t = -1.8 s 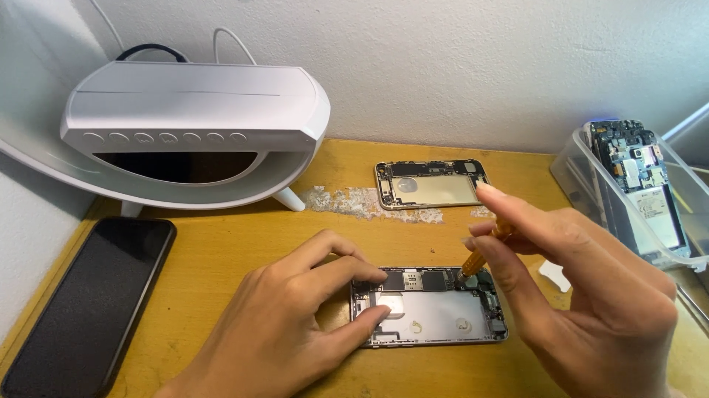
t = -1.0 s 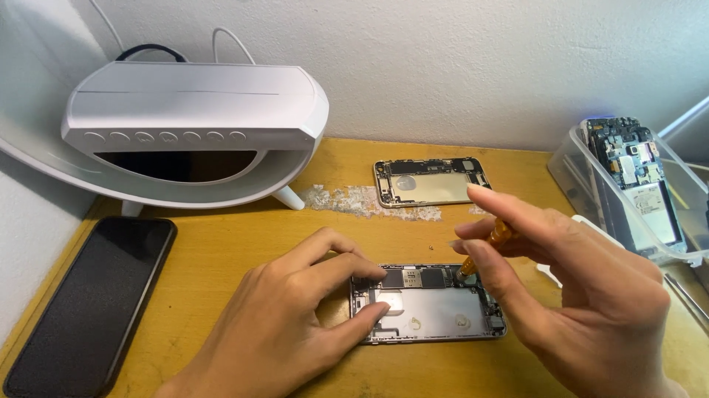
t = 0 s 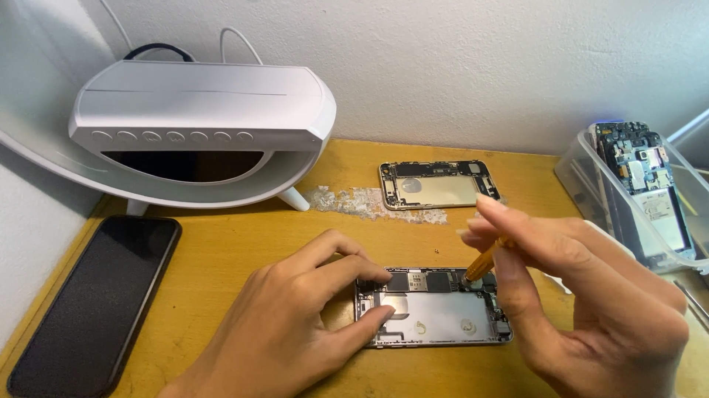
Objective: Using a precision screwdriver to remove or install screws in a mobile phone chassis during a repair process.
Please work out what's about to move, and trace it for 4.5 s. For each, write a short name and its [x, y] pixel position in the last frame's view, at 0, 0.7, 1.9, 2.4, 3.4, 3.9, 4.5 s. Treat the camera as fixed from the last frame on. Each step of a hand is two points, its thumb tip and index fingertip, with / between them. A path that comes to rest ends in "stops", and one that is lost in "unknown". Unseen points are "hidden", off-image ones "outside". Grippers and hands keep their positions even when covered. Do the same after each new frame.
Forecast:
orange precision screwdriver: [490, 255] [495, 253] [499, 262] [496, 255] [508, 231] [499, 250] [474, 267]
left hand: [390, 309]/[385, 282] [389, 311]/[388, 282] [390, 312]/[387, 282] [390, 312]/[387, 282] [388, 313]/[389, 283] [393, 313]/[391, 280] [389, 319]/[385, 311]
right hand: [482, 249]/[485, 199] [498, 236]/[500, 189] [482, 239]/[509, 215] [477, 254]/[505, 208] [473, 249]/[522, 190] [467, 257]/[524, 197] [446, 274]/[490, 215]

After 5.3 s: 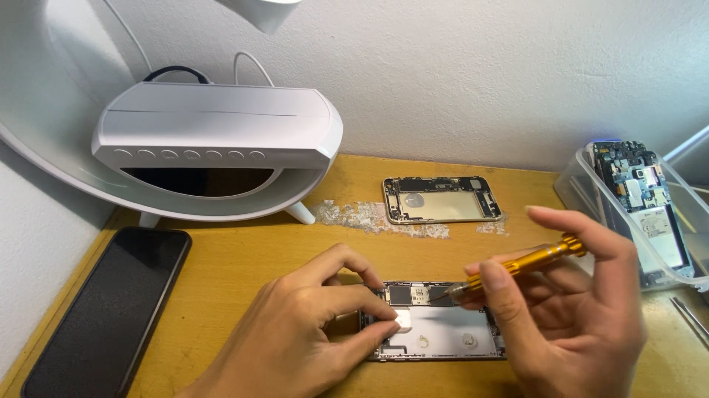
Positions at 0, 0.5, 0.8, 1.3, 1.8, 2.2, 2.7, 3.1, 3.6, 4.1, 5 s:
orange precision screwdriver: [515, 266] [535, 248] [531, 249] [510, 259] [495, 248] [495, 250] [493, 249] [486, 255] [491, 253] stops
right hand: [483, 266]/[534, 213] [507, 250]/[554, 196] [500, 253]/[546, 196] [479, 260]/[518, 203] [482, 247]/[489, 187] [489, 235]/[495, 194] [501, 239]/[508, 191] [486, 247]/[494, 210] [490, 240]/[504, 208] [490, 240]/[506, 211] [486, 243]/[499, 205]

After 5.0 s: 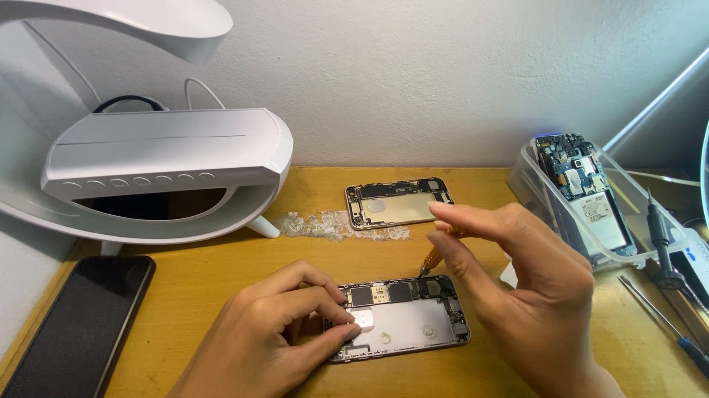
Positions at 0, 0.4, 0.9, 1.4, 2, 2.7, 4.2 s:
orange precision screwdriver: [440, 249] [440, 245] [414, 291] [409, 293] [409, 292] [469, 248] [456, 257]
right hand: [432, 240]/[438, 204] [424, 258]/[442, 197] [376, 298]/[424, 245] [371, 303]/[415, 248] [370, 304]/[414, 248] [442, 258]/[483, 189] [429, 263]/[463, 204]

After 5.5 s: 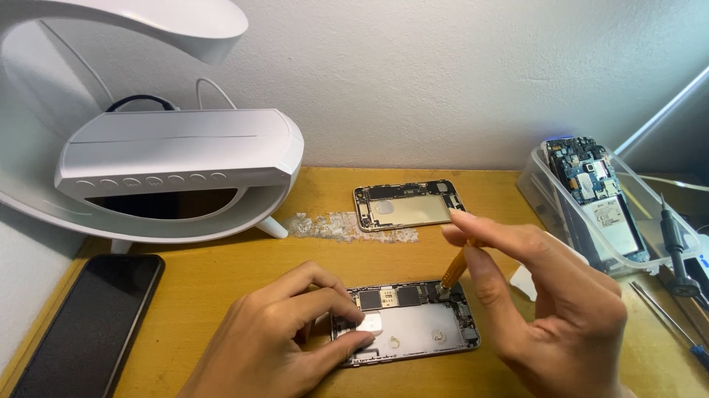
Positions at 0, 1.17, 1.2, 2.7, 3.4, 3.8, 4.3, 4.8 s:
orange precision screwdriver: [458, 265] [460, 270] [460, 267] [506, 266] [508, 271] [503, 267] [499, 269] [504, 267]
right hand: [461, 250]/[459, 218] [442, 263]/[451, 230] [444, 263]/[453, 229] [481, 286]/[530, 220] [478, 285]/[531, 224] [474, 286]/[523, 219] [464, 291]/[518, 221] [476, 284]/[526, 224]

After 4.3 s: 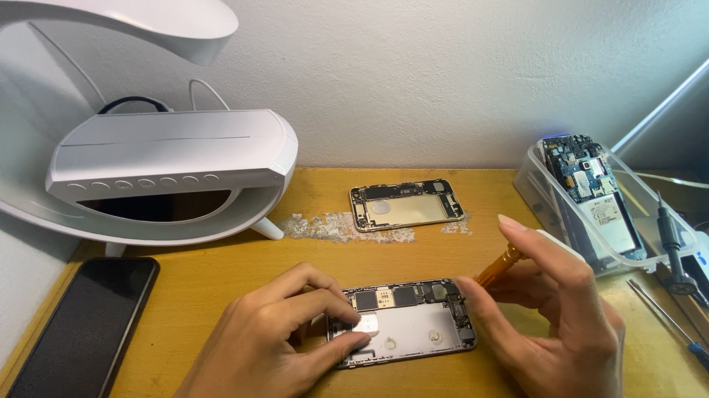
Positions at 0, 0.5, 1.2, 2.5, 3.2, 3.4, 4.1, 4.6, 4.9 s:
orange precision screwdriver: [494, 270] [499, 268] [495, 277] [507, 277] [512, 285] stops
right hand: [460, 292]/[513, 221] [471, 285]/[520, 225] [454, 295]/[516, 234] [472, 279]/[525, 232] [483, 280]/[532, 243] [487, 277]/[532, 246] [479, 283]/[529, 244] [474, 288]/[525, 246] [472, 290]/[522, 244]

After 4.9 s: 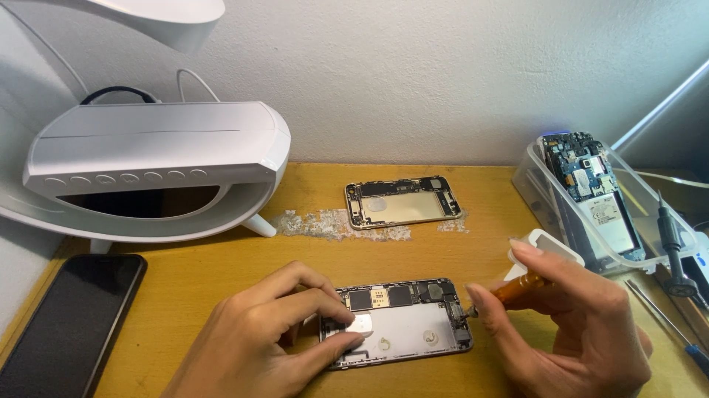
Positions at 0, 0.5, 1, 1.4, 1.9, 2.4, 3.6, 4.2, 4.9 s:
right hand: [470, 291]/[522, 244] [459, 298]/[510, 238] [465, 293]/[510, 251] [486, 286]/[533, 239] [470, 293]/[518, 242] [480, 290]/[530, 242] [460, 295]/[506, 256] [457, 307]/[514, 248] [468, 323]/[506, 246]

